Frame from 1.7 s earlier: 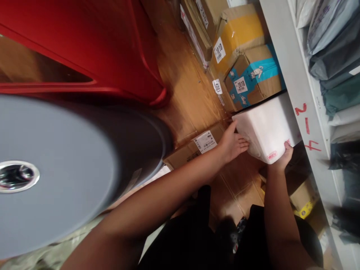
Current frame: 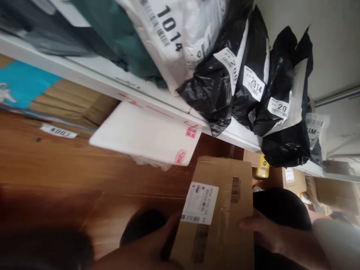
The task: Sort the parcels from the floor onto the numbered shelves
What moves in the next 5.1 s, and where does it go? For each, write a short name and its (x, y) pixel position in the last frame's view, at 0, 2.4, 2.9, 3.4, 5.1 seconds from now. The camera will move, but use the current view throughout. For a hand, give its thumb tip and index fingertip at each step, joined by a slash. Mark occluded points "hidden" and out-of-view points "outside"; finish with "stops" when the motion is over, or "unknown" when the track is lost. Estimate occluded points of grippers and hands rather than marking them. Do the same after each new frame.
flat cardboard box with printed barcodes: (217, 210) (218, 159) (217, 157) (215, 154) (215, 154)
plain cardboard box with a black-framed shipping label: (292, 180) (292, 180) (292, 180) (292, 180) (251, 168)
left hand: outside/(200, 214) (189, 204)/(177, 212) unknown
right hand: (242, 228)/(229, 210) (224, 182)/(225, 167) unknown

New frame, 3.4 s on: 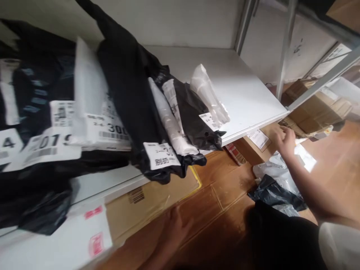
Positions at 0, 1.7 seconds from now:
plain cardboard box with a black-framed shipping label: (260, 144) (218, 166)
left hand: (190, 215)/(184, 207) (203, 190)/(202, 184)
right hand: (274, 131)/(276, 128) (241, 149)/(236, 153)

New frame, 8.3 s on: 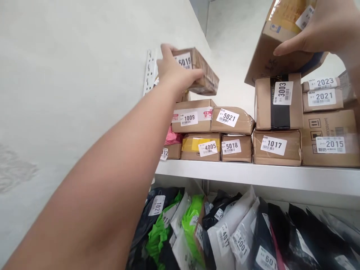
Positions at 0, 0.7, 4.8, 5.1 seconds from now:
small taped cardboard box 6019: (196, 71) (194, 87) stops
small cardboard box 5021: (232, 120) (232, 120) (203, 68) (204, 68)
cardboard box with yellow tape 3002: (287, 41) (291, 44) (277, 46) (276, 47)
left hand: (200, 82)/(179, 58) (222, 107)/(214, 70) (197, 69)/(198, 56) (210, 65)/(195, 49)
right hand: (268, 60)/outside (281, 64)/outside (290, 80)/outside (276, 81)/(272, 6)

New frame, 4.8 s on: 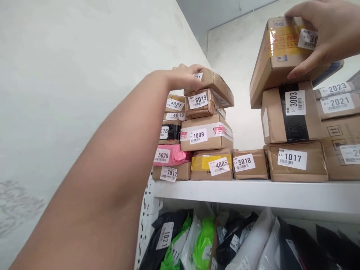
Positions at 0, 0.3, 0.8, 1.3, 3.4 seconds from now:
small cardboard box 5021: (211, 84) (213, 84) (218, 86) (216, 84) (204, 82)
cardboard box with yellow tape 3002: (284, 56) (283, 57) hidden hidden (242, 133)
left hand: (206, 86)/(205, 74) (219, 81)/(202, 69) (212, 53)/(192, 43) (221, 83)/(199, 69) (216, 85)/(188, 77)
right hand: (302, 87)/(284, 12) (287, 88)/(274, 22) unknown

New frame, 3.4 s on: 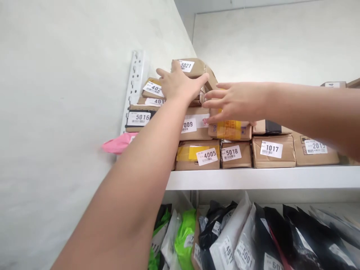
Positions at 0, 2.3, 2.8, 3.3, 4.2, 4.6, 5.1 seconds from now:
small taped cardboard box 6019: hidden hidden (179, 51) (184, 55) (193, 63) stops
small cardboard box 5021: (194, 73) (206, 72) (192, 92) (195, 93) stops
cardboard box with yellow tape 3002: (231, 126) (232, 116) stops
cardboard box with black tape 3003: (271, 127) (271, 127) (271, 127) (271, 127) (271, 127) (274, 106) (274, 104)
right hand: (245, 122)/(208, 123) (212, 76)/(214, 63) (204, 105)/(204, 88) (202, 91)/(210, 84) (326, 90)/(329, 86) (320, 112)/(315, 108) (306, 131)/(302, 129)

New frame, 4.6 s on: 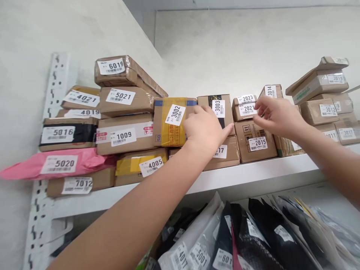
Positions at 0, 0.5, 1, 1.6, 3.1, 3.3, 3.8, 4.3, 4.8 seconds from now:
small cardboard box 5021: (126, 101) (126, 101) (126, 101) (126, 101) hidden hidden hidden (139, 98) (128, 102)
cardboard box with black tape 3003: (216, 113) (219, 110) (207, 26) (182, 76) (188, 87) (187, 84) (186, 87) (184, 83) (181, 81)
left hand: (230, 126)/(204, 108) (234, 129)/(201, 108) (225, 69)/(188, 34) (182, 105)/(164, 45) (167, 98)/(173, 68) (163, 95)/(172, 63) (182, 97)/(175, 63) (150, 108)/(141, 85) (153, 114)/(141, 93)
right hand: (255, 116)/(254, 112) (250, 134)/(249, 131) (252, 135)/(251, 137) (249, 135)/(249, 138) (251, 146)/(255, 150) (251, 146)/(253, 149) (227, 118)/(226, 110) (189, 78)/(197, 83) (185, 82)/(191, 82)

